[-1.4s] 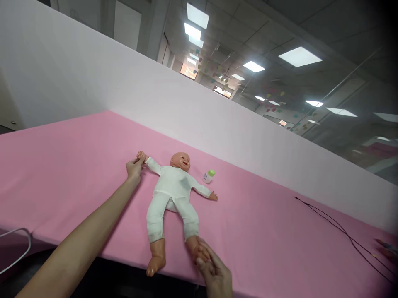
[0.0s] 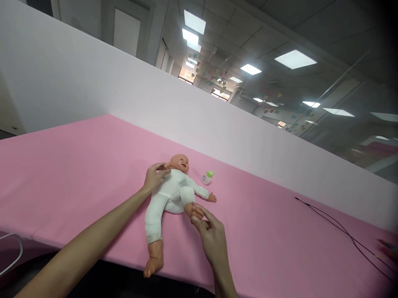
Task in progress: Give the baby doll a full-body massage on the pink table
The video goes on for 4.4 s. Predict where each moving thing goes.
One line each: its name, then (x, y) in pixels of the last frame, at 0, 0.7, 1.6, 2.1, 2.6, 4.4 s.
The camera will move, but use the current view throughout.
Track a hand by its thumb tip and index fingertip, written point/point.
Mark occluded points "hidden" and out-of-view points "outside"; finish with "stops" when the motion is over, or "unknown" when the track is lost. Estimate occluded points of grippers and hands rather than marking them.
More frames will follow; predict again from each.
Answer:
baby doll in white outfit: (173, 189) (172, 189) (172, 188) (171, 189) (172, 189) (188, 201)
left hand: (169, 170)/(169, 168) (144, 156)/(142, 161) (157, 162)/(156, 162) (139, 161)/(135, 162) (144, 162)/(141, 156) unknown
right hand: (193, 214)/(192, 204) (190, 254)/(190, 240) (196, 223)/(196, 212) unknown

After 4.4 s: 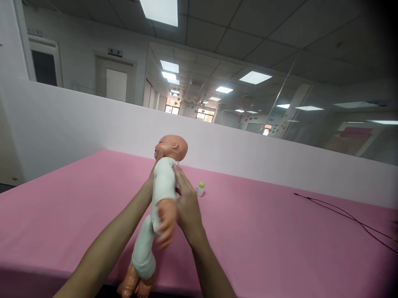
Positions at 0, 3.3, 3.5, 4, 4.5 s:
baby doll in white outfit: (162, 199) (168, 212) stops
right hand: (166, 184)/(171, 170) (176, 199)/(177, 194) (168, 204)/(173, 193) (186, 195)/(182, 193) (201, 190)/(201, 182)

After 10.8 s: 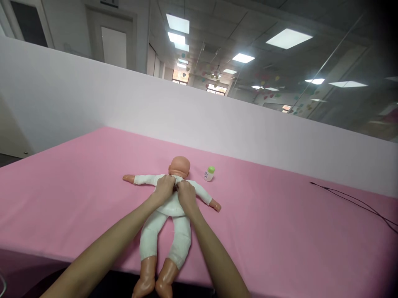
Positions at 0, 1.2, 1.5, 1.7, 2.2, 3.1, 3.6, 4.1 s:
right hand: (182, 186)/(177, 191) (176, 197)/(173, 202) (176, 204)/(174, 208) (174, 210)/(170, 215) (179, 186)/(179, 184) (178, 188)/(175, 191) (175, 195)/(173, 191) (178, 195)/(174, 199)

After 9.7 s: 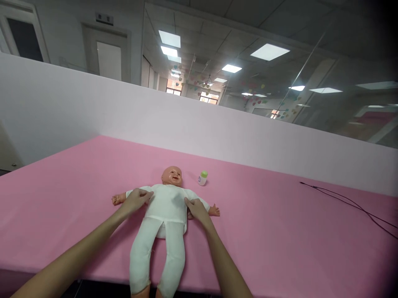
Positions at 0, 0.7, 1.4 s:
baby doll in white outfit: (166, 209) (168, 200) (168, 200)
left hand: (155, 191)/(154, 198) (176, 199)/(169, 182) (194, 182)/(192, 188)
right hand: (184, 195)/(186, 207) (175, 187)/(181, 182) (199, 178)/(196, 180)

